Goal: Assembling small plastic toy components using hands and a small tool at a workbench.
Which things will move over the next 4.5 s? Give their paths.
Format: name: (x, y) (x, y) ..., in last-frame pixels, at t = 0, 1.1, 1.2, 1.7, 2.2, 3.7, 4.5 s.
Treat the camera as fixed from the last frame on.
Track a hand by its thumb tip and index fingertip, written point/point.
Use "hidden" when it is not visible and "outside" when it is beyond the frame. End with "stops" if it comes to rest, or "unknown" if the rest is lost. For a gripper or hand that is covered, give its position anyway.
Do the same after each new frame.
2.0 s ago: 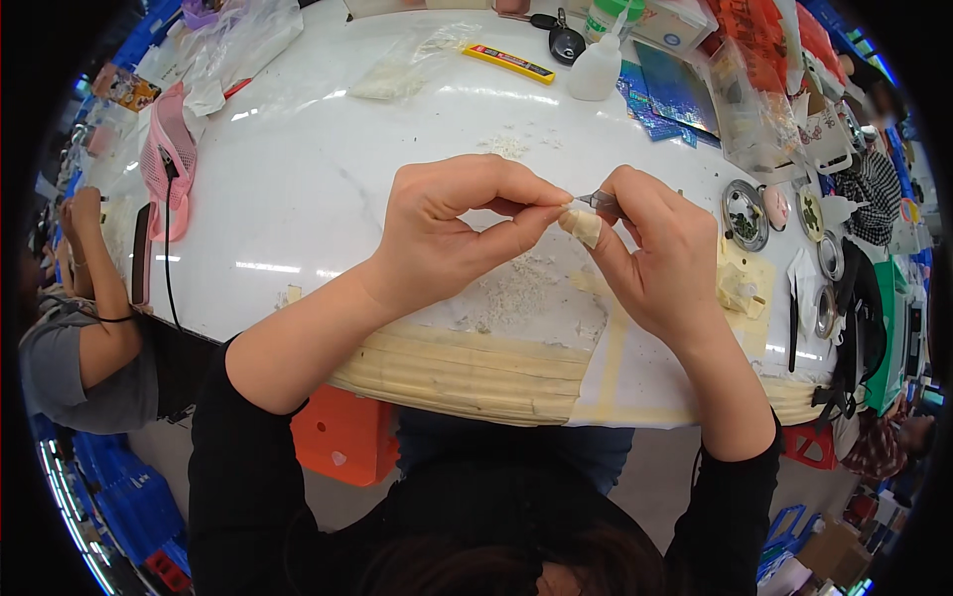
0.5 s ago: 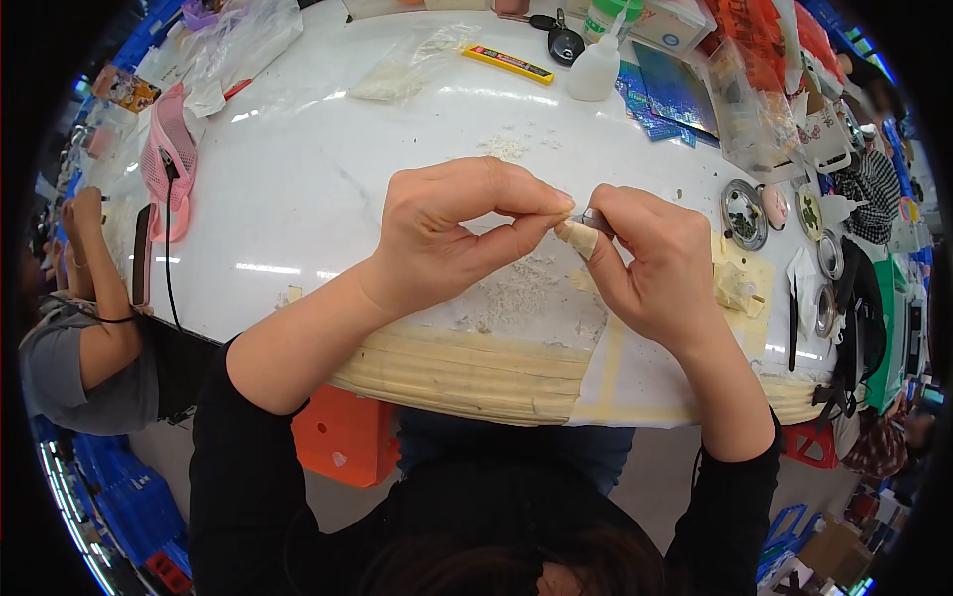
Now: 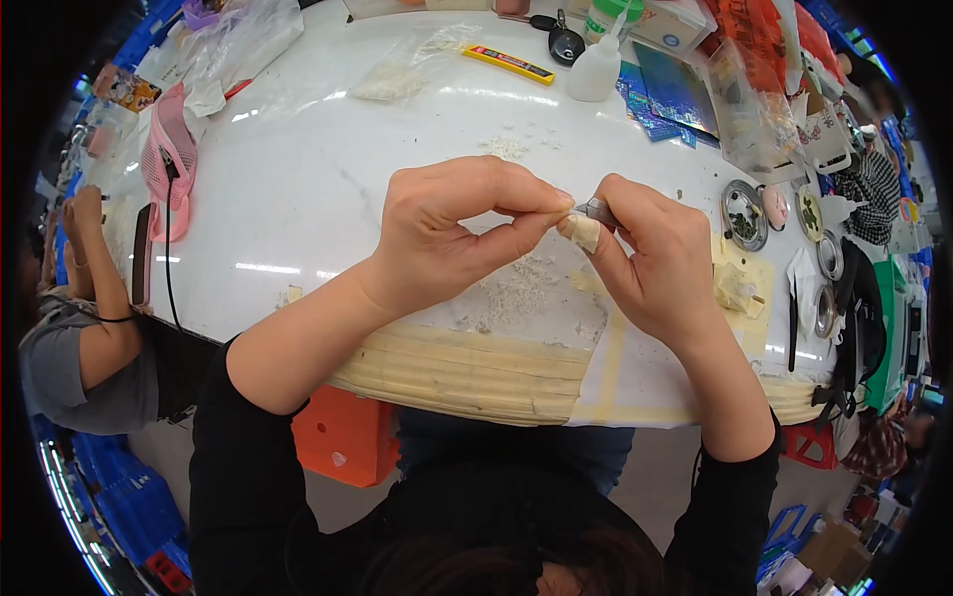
gray metal craft knife: (599, 210) (639, 228) (636, 228) (642, 227) (597, 195) (590, 206) (594, 205)
tiny translucent plastic part: (572, 210) (567, 204) (570, 204) (567, 202) (557, 195) (558, 210) (507, 168)
left hand: (535, 214)/(562, 200) (546, 200)/(561, 211) (549, 202)/(564, 210) (550, 208)/(552, 209) (543, 207)/(545, 204) (535, 211)/(544, 204) (500, 179)/(495, 177)
right hand: (578, 228)/(602, 224) (612, 226)/(582, 198) (612, 226)/(584, 199) (603, 224)/(580, 199) (572, 229)/(584, 203) (594, 220)/(611, 213) (579, 218)/(613, 216)

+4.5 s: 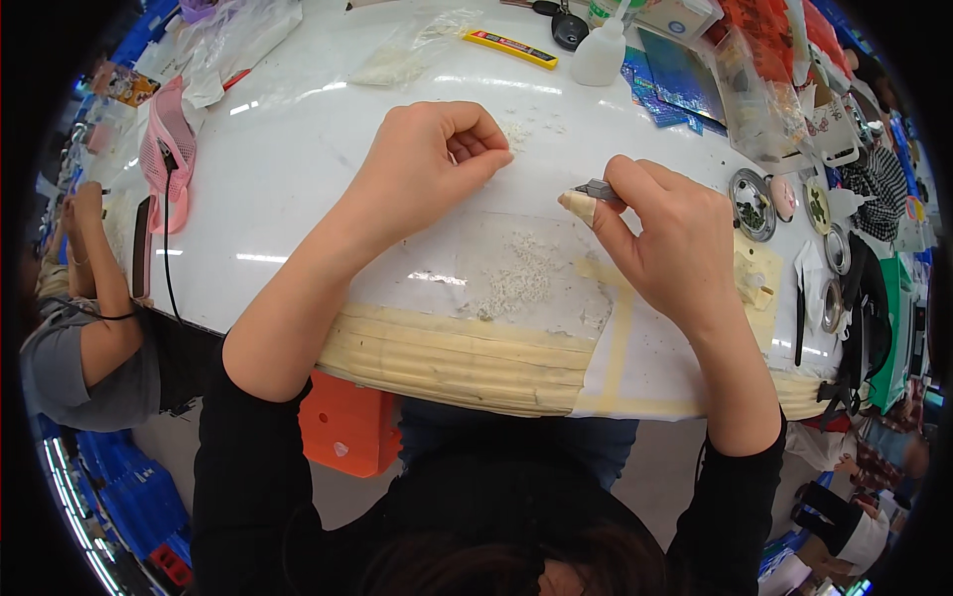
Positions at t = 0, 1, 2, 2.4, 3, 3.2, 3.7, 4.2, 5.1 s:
gray metal craft knife: (600, 191) (613, 186) (623, 210) (620, 217) (601, 192) (600, 193) (600, 196) stops
tiny translucent plastic part: hidden (556, 176) (568, 194) (569, 194) (567, 194) (569, 195) (570, 198) (571, 199) (564, 183)
left hand: (504, 164)/(498, 162) (540, 180)/(538, 162) (555, 198)/(558, 188) (549, 205)/(556, 195) (534, 194)/(559, 182) (535, 193)/(563, 181) (536, 196)/(564, 184) (538, 198)/(566, 187) (549, 185)/(553, 189)
right hand: (584, 205)/(620, 203) (593, 203)/(592, 187) (590, 219)/(587, 193) (596, 220)/(588, 192) (579, 209)/(613, 202) (585, 209)/(612, 204) (587, 209)/(613, 206) (590, 213)/(614, 208) (559, 224)/(617, 213)

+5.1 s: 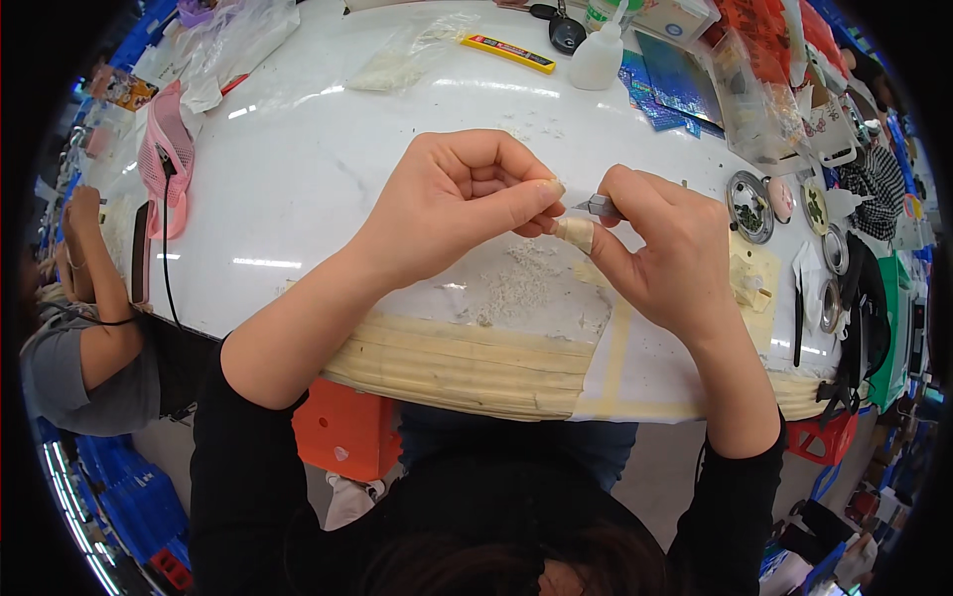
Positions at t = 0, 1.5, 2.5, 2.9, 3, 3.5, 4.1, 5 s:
gray metal craft knife: (600, 206) (634, 222) (601, 187) (599, 193) stops
tiny translucent plastic part: (561, 188) (575, 211) (562, 184) (565, 193) (566, 194) (567, 196) stops
left hand: (546, 190)/(550, 194) (555, 210)/(568, 216) (540, 197)/(547, 183) (545, 202)/(550, 194) (543, 205)/(551, 193) stops
right hand: (557, 229)/(615, 217) (605, 222)/(585, 198) (574, 218)/(608, 203) (583, 209)/(612, 208) (578, 209)/(613, 210) (584, 213)/(612, 216) (584, 207)/(614, 209) (591, 216)/(612, 213)

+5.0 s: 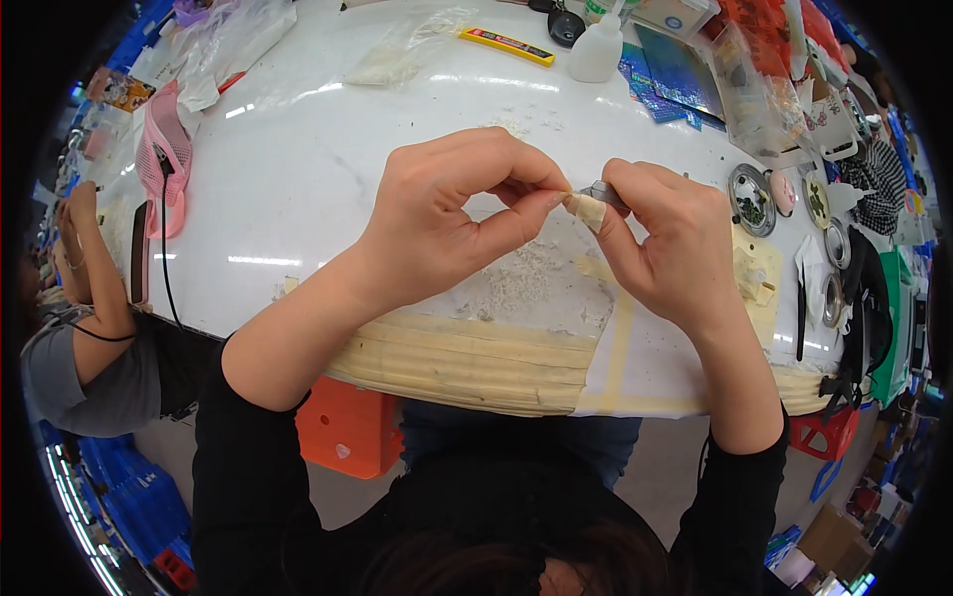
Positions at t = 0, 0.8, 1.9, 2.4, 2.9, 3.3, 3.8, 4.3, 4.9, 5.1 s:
gray metal craft knife: (602, 192) (607, 186) (607, 248) (610, 198) (606, 197) (605, 199) (602, 207) (601, 211) (600, 202) (599, 203)
left hand: (541, 200)/(555, 189) (549, 182)/(548, 191) (551, 181)/(543, 191) (548, 205)/(547, 199) (541, 207)/(553, 198) (536, 205)/(547, 200) (536, 206)/(543, 205) (541, 215)/(542, 213) stops
right hand: (593, 209)/(614, 206) (577, 204)/(621, 201) (586, 223)/(629, 234) (572, 221)/(618, 205) (584, 215)/(621, 210) (590, 216)/(622, 211) (591, 216)/(622, 212) (592, 217)/(624, 209) (578, 221)/(625, 207) (581, 218)/(623, 209)

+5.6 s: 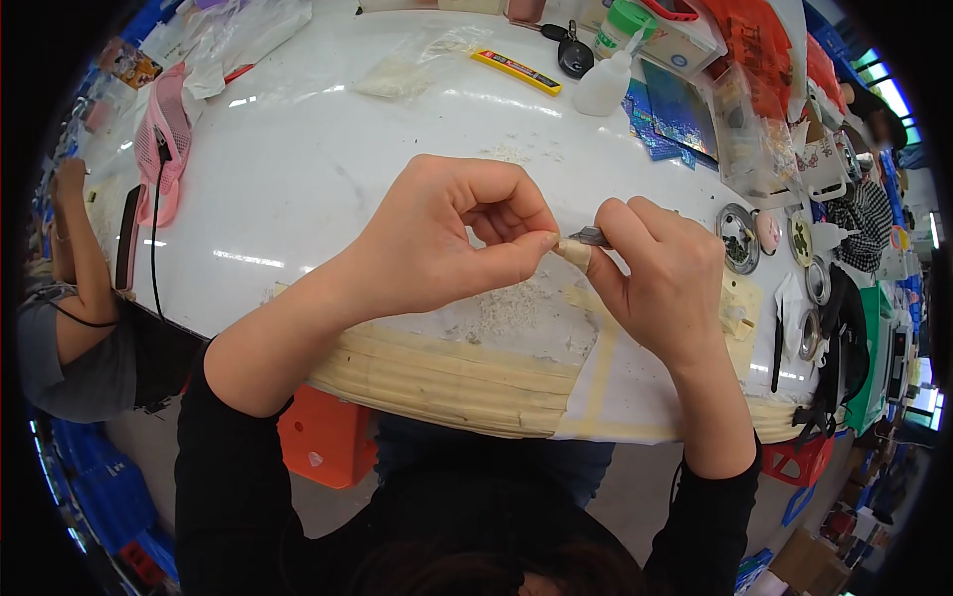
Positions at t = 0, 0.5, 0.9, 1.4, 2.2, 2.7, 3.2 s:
left hand: (539, 245)/(539, 243) (542, 248)/(538, 245) (551, 231)/(542, 235) (544, 212)/(534, 231) (557, 220)/(553, 227) (548, 236)/(550, 231) (545, 240)/(551, 235)

